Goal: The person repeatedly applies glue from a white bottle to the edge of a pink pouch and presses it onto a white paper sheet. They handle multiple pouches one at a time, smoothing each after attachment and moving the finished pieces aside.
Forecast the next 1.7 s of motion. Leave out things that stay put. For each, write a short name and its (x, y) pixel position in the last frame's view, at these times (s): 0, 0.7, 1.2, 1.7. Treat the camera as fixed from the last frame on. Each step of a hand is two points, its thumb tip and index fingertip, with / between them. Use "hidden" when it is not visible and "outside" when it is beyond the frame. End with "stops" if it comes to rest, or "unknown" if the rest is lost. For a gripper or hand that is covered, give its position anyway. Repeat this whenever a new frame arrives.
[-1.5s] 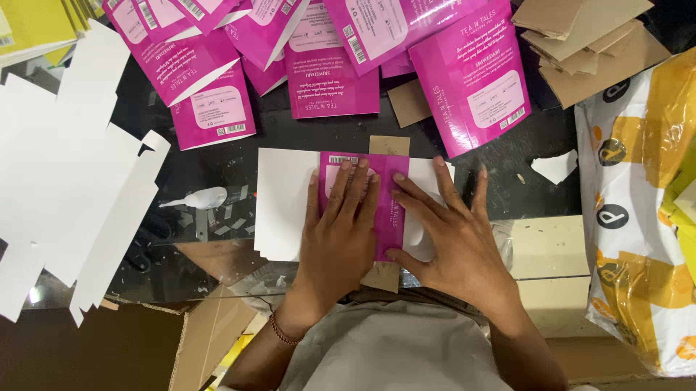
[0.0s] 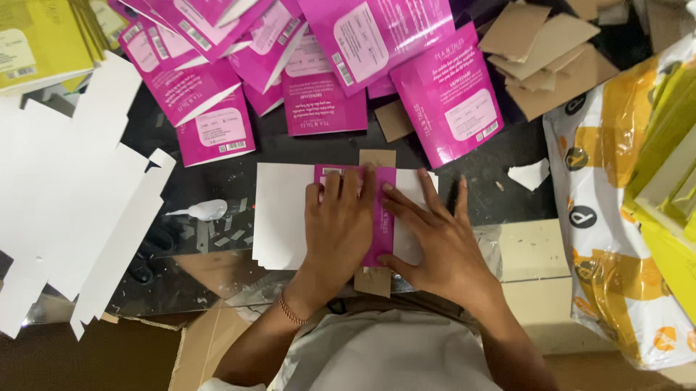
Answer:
pink pouch with label: (356, 215) (352, 214) (248, 31) outside
left hand: (357, 189)/(367, 167) (338, 220)/(331, 213) (235, 50)/(237, 82) (235, 52)/(231, 45)
right hand: (379, 261)/(381, 195) (366, 298)/(382, 277) (379, 291)/(384, 290) (399, 280)/(373, 270)

